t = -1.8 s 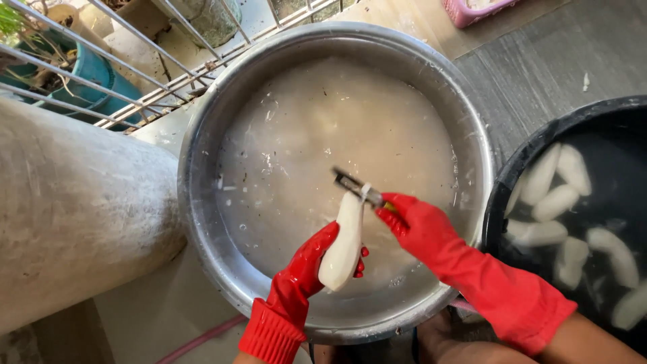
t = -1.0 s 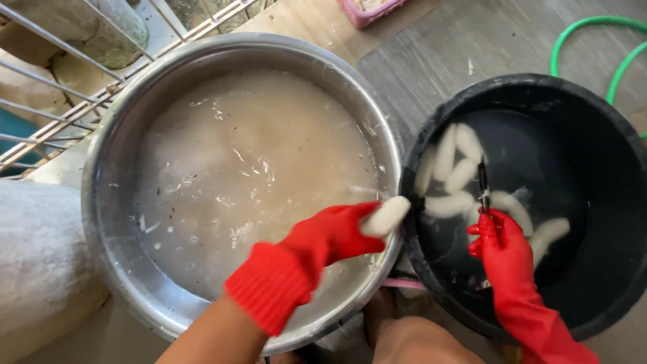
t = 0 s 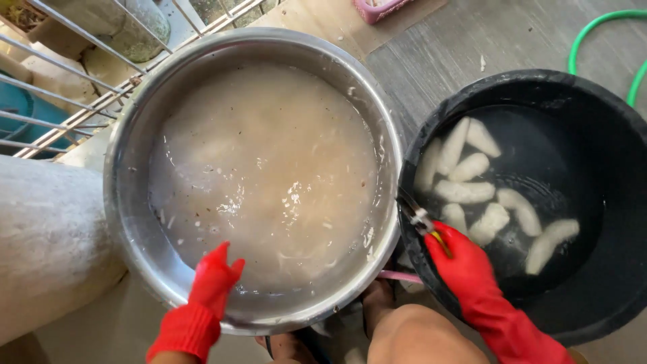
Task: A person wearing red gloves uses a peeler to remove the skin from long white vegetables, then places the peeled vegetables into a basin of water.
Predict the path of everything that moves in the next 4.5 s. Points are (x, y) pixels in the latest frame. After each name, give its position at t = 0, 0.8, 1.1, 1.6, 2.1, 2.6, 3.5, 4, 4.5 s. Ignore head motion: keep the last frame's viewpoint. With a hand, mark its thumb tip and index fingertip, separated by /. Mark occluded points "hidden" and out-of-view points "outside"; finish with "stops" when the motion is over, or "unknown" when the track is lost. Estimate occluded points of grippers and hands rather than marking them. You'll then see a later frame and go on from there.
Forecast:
yellow-handled straight peeler: (426, 225) (496, 261) (520, 273) stops
tapered white root vegetable: hidden hidden (162, 174) (216, 219) (280, 273) (249, 288) (334, 188) (344, 212) (303, 214)
left hand: (239, 259)/(224, 241) (238, 222)/(216, 202) (204, 206)/(178, 180) (220, 231)/(228, 228) (280, 255)/(290, 252) (246, 263)/(255, 261) outside outside unknown
right hand: (435, 241)/(435, 227) (438, 224)/(450, 205) (435, 232)/(450, 206) (453, 255)/(449, 257) (466, 274)/(470, 266) (460, 263)/(465, 237) (320, 175)/(311, 165) (330, 216)/(335, 186) (283, 217)/(296, 189)

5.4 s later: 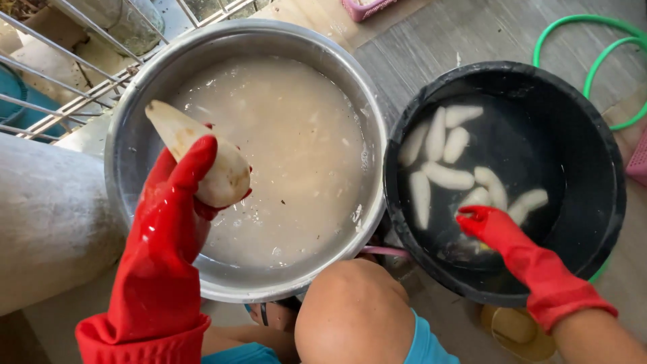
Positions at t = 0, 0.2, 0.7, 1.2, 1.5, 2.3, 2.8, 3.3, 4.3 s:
tapered white root vegetable: (200, 154) (192, 169) (192, 156) (203, 146) (181, 148) (237, 134) (223, 120) (185, 109) (179, 112)
black Y-shaped peeler: hidden hidden hidden hidden hidden (261, 113) (230, 98) (243, 150) (207, 89)
left hand: (206, 148)/(211, 130) (202, 158)/(198, 149) (203, 141)/(188, 138) (194, 136)/(195, 123) (153, 127)/(181, 126) (184, 104)/(236, 113) (181, 108)/(203, 98) (145, 98)/(160, 82) (137, 121)/(177, 112)
right hand: (460, 218)/(459, 211) (451, 219)/(451, 214) (403, 203)/(409, 192) (414, 233)/(425, 228) (429, 243)/(425, 239) (261, 137)/(272, 111) (238, 128)/(245, 93) (240, 173)/(251, 134) (202, 130)/(214, 87)

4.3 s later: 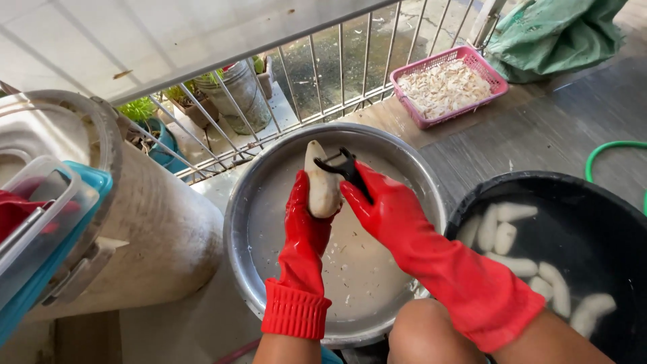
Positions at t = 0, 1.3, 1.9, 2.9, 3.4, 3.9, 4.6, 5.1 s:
tapered white root vegetable: (320, 180) (312, 181) (315, 180) (315, 171) (311, 170) (309, 175) (330, 184) (324, 177)
black Y-shaped peeler: (348, 170) (334, 199) (348, 173) (337, 205) (344, 214) (342, 195) (344, 191) (354, 204)
left hand: (297, 182)/(318, 180) (300, 180)/(299, 169) (299, 174)/(303, 167) (300, 172)/(296, 161) (293, 171)/(291, 161) (287, 175)/(295, 167) (316, 182)/(332, 180) (313, 171)/(311, 158)
right hand: (342, 193)/(349, 169) (332, 210)/(338, 188) (343, 195)/(350, 169) (330, 220)/(340, 193) (341, 229)/(348, 207) (336, 216)/(342, 194) (339, 204)/(352, 183) (349, 217)/(355, 194)

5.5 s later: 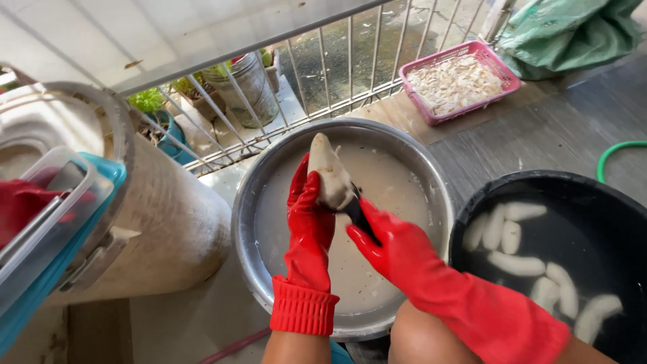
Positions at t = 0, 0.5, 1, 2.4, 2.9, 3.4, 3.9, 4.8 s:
black Y-shaped peeler: (352, 207) (365, 210) (365, 191) (351, 170) (367, 209) (365, 208) (369, 171) (357, 188)
left hand: (319, 174)/(312, 156) (318, 169)/(312, 155) (315, 170)/(309, 157) (310, 160)/(340, 167) (316, 174)/(340, 182) (317, 176)/(332, 157) (320, 170)/(332, 158) (319, 167)/(318, 152)
right hand: (351, 222)/(357, 196) (361, 225)/(369, 200) (359, 209)/(365, 190) (351, 187)/(355, 165) (370, 225)/(375, 204) (364, 230)/(369, 200) (365, 193)/(369, 172) (350, 205)/(358, 181)

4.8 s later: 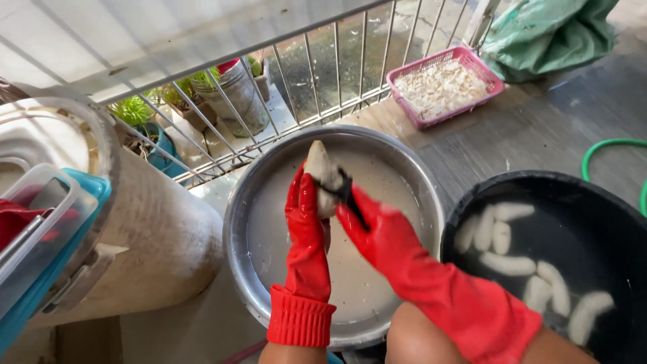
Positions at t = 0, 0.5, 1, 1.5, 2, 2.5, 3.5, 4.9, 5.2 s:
tapered white root vegetable: (321, 178) (311, 176) (311, 183) (322, 180) (330, 181) (339, 191) (328, 181) (320, 191) (319, 184)
black Y-shaped peeler: (345, 193) (344, 224) (353, 206) (349, 176) (351, 180) (350, 186) (354, 178) (340, 202) (346, 191)
left hand: (307, 174)/(306, 158) (300, 172)/(321, 169) (296, 178)/(302, 168) (309, 178)/(310, 158) (314, 181)/(318, 165) (322, 181)/(335, 182) (306, 177)/(307, 160) (300, 183)/(324, 176) (299, 175)/(319, 178)
right hand: (338, 211)/(346, 185) (345, 236)/(347, 213) (348, 220)/(354, 196) (340, 197)/(350, 175) (347, 196)/(355, 183) (348, 201)/(357, 181) (348, 199)/(357, 181) (340, 220)/(340, 197) (342, 221)/(351, 195)

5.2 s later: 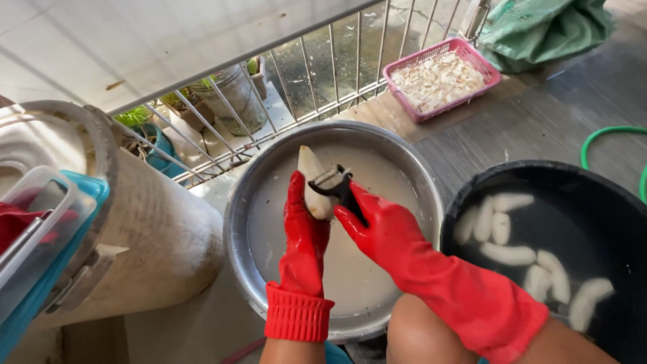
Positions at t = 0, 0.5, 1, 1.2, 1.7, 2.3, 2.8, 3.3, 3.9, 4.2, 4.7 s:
tapered white root vegetable: (315, 183) (302, 196) (308, 186) (321, 188) (323, 188) (308, 180) (301, 182) (297, 184) (324, 185) (321, 176) (313, 168)
black Y-shaped peeler: (342, 190) (333, 222) (339, 200) (346, 174) (341, 175) (339, 226) (344, 222) (351, 206) (345, 175) (345, 179) (347, 200)
left hand: (295, 175)/(315, 177) (281, 182)/(308, 178) (291, 178)/(314, 177) (304, 179)/(319, 181) (307, 177)/(318, 173) (287, 173)/(296, 173) (286, 170)/(303, 178) (286, 177)/(297, 179) (320, 179)/(323, 167) (344, 191)/(313, 153) (346, 199)/(300, 155)
right hand: (338, 220)/(347, 193) (331, 241)/(337, 210) (333, 212)/(338, 195) (341, 193)/(347, 182) (337, 195)/(344, 176) (342, 243)/(345, 216) (345, 242)/(348, 213) (351, 225)/(353, 202) (344, 186)/(350, 167) (344, 193)/(348, 173) (343, 217)/(351, 188)

